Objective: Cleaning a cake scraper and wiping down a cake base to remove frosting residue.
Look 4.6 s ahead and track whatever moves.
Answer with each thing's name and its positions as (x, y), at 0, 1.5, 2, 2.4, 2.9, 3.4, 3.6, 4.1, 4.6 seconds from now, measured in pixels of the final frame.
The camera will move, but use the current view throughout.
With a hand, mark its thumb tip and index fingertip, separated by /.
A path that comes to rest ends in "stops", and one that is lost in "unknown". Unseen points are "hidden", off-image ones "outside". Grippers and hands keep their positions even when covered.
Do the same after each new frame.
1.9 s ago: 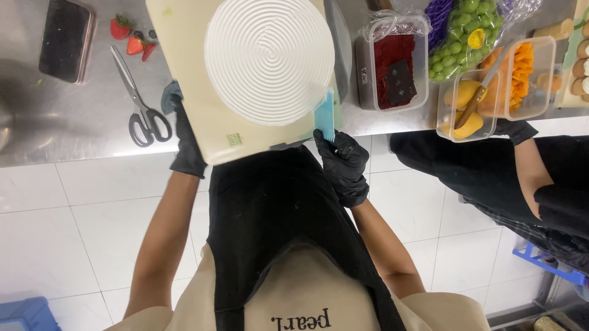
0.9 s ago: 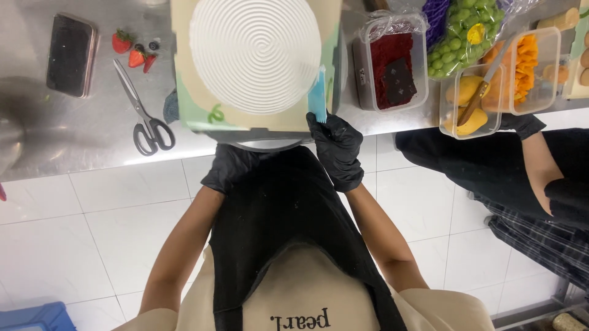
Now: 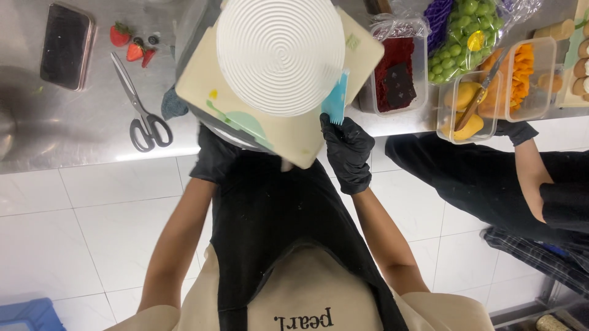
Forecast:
blue serrated cake comb: (336, 99) (432, 112) (260, 87) (305, 58) (282, 65) (270, 79) (296, 59) (268, 68) (242, 98)
white frosted cake on square board: (281, 55) (299, 53) (293, 60) (293, 60) (292, 65) (295, 68) (268, 69) (286, 83) (249, 85)
left hand: (215, 120)/(225, 108) (241, 130)/(252, 121) (229, 121)/(247, 115) (232, 125)/(247, 117) (223, 122)/(238, 115) (225, 121)/(242, 115) (194, 114)/(231, 104) (218, 126)/(234, 117) (195, 124)/(230, 111)
right hand: (325, 125)/(326, 120) (480, 138)/(485, 105) (288, 79)/(284, 68) (341, 53)/(346, 39) (310, 68)/(316, 58) (307, 67)/(310, 68) (358, 44)/(360, 45) (326, 61)/(332, 53) (298, 88)/(302, 70)

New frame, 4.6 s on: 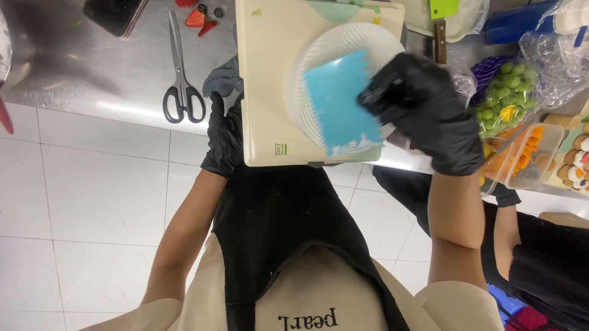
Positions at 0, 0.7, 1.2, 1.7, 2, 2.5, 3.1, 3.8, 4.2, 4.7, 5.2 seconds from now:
blue serrated cake comb: (342, 102) (384, 66) (379, 72) (344, 91) (397, 43) (425, 38) (210, 56) (6, 6) stops
grey-blue cloth: (223, 79) (223, 79) (223, 79) (223, 79) (223, 79) (223, 79) (223, 79) (223, 79) (223, 79) (223, 79) (163, 78)
white frosted cake on square board: (348, 88) (346, 86) (344, 82) (349, 72) (357, 68) (363, 46) stops
left hand: (214, 94)/(252, 89) (228, 103)/(261, 102) (219, 104)/(256, 100) (217, 101)/(252, 95) (230, 108)/(269, 111) (215, 103)/(246, 103) (204, 108)/(214, 100) outside/(39, 75) outside outside outside
right hand: (366, 98)/(376, 82) (399, 70)/(411, 62) (394, 74)/(403, 67) (367, 81)/(377, 74) (414, 44)/(423, 30) (440, 39)/(456, 39) (220, 90)/(214, 75) (211, 159)/(197, 134) (202, 157)/(187, 134) (202, 107)/(191, 61) (211, 82)/(211, 70)

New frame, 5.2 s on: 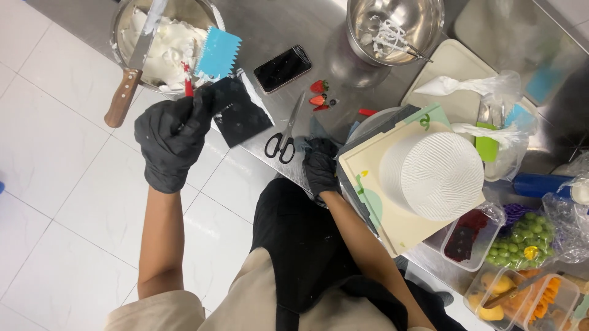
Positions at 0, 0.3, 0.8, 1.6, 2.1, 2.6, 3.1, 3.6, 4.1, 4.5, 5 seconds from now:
black flat cake scraper: (237, 110) (99, 18) (149, 34) (277, 158) (311, 184) (289, 209) (297, 193) (300, 207) (303, 204) (292, 179) (281, 173)
grey-blue cloth: (318, 140) (312, 140) (315, 143) (327, 159) (329, 218) (343, 193) (319, 205) (332, 209) (318, 195) (319, 200) (305, 169)
left hand: (209, 101)/(200, 108) (123, 37)/(126, 39) outside (263, 175)/(264, 176) (295, 209)/(295, 209) (278, 218)/(283, 224) (295, 208)/(293, 217) (258, 190)/(279, 173) (290, 199)/(296, 191) (262, 168)/(269, 162) (254, 159)/(267, 159)
right hand: (309, 149)/(312, 142) (307, 155)/(308, 145) (311, 160)/(309, 149) (324, 179)/(324, 156) (308, 208)/(314, 202) (339, 175)/(348, 176) (315, 192)/(320, 185) (345, 181)/(318, 170) (306, 201)/(303, 181) (312, 198)/(304, 187) (305, 183)/(300, 173)

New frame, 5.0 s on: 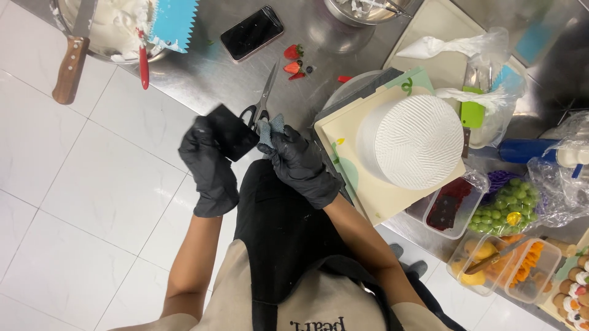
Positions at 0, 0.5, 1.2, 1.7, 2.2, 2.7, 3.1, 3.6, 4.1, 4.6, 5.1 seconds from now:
black flat cake scraper: (231, 132) (247, 128) (440, 209) (417, 196) (429, 206) (438, 215) (433, 191) (411, 177) (409, 182) (400, 180) (395, 186)
grey-blue cloth: (271, 133) (278, 114) (306, 119) stops
white frosted cake on square board: (414, 142) (414, 142) (415, 141) (411, 153) (406, 149) (411, 136) (394, 131) (378, 131) (396, 129) (400, 128) (383, 130)
left hand: (208, 123)/(225, 123) (230, 139)/(245, 128) (306, 142)/(317, 146) (308, 153)/(319, 153) (306, 139)/(316, 136) (296, 107)/(325, 116) (297, 122)/(302, 137) (288, 115)/(299, 118) (289, 112)/(305, 117) (304, 110)/(319, 116) (285, 114)/(299, 117)
right hand: (270, 148)/(264, 136) (260, 165)/(257, 127) (456, 215)/(459, 204) (424, 199)/(431, 200) (442, 211)/(446, 207) (463, 244)/(464, 223) (427, 199)/(436, 191) (400, 196)/(410, 184) (398, 196)/(406, 187) (390, 195)/(400, 185) (385, 204)/(389, 197)

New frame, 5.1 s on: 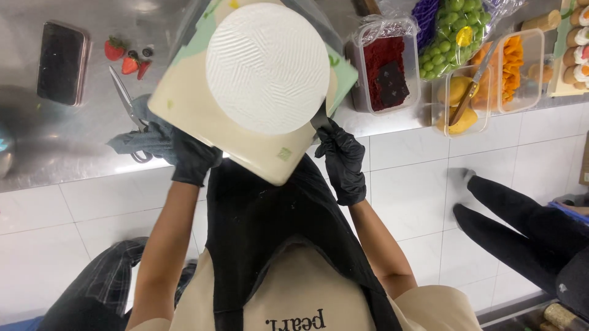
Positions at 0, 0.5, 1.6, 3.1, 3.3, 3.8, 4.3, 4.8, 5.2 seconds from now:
black flat cake scraper: (321, 117) (321, 110) (327, 105) (319, 120) (325, 118) (385, 88) (301, 111) (297, 100) (338, 79)
white frosted cake on square board: (268, 68) (277, 55) (282, 50) (265, 67) (274, 69) (283, 57) (331, 66) (327, 86) (328, 90)
left hand: (177, 120)/(197, 111) (181, 125)/(194, 124) (227, 133)/(243, 127) (173, 117)/(204, 109) (185, 117)/(211, 112) (224, 137)/(236, 130) (234, 133)/(241, 121) (194, 128)/(218, 113) (222, 151)/(231, 139)
right hand: (325, 140)/(321, 133) (324, 135)/(325, 117) (331, 132)/(328, 121) (323, 142)/(323, 125) (327, 140)/(326, 124) (388, 115)/(392, 100) (325, 107)/(322, 96) (307, 104)/(314, 93) (347, 78)/(353, 74)

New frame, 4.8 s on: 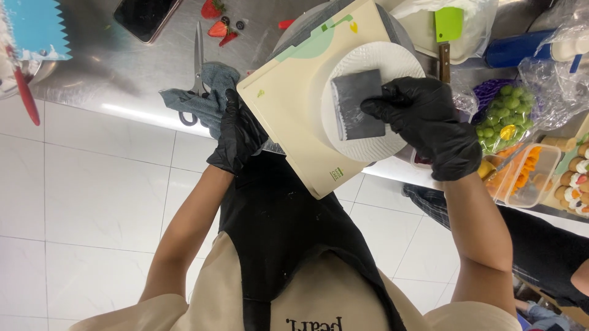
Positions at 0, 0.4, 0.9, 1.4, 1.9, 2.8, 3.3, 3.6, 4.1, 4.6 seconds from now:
black flat cake scraper: (359, 105) (405, 101) (379, 84) (349, 98) (335, 108) (361, 94) (359, 93) (398, 73) (404, 73) (403, 78)
white frosted cake on square board: (373, 101) (371, 105) (365, 98) (357, 95) (359, 90) (361, 83) (366, 73) (366, 75) (367, 73) (370, 78)
left hand: (231, 93)/(258, 87) (249, 126)/(259, 117) (236, 124)/(249, 132) (226, 105)/(251, 102) (243, 112)/(263, 110) (247, 114)/(261, 122) (245, 104)/(272, 106) (226, 93)/(263, 97) (221, 94)/(253, 101) (224, 90)/(265, 101)
right hand: (369, 112)/(377, 104) (415, 103)/(421, 101) (390, 90)/(400, 86) (360, 106)/(368, 100) (347, 115)/(355, 108) (376, 94)/(386, 86) (379, 94)/(390, 83) (408, 82)/(417, 73) (410, 83)/(421, 77) (406, 86)/(420, 84)

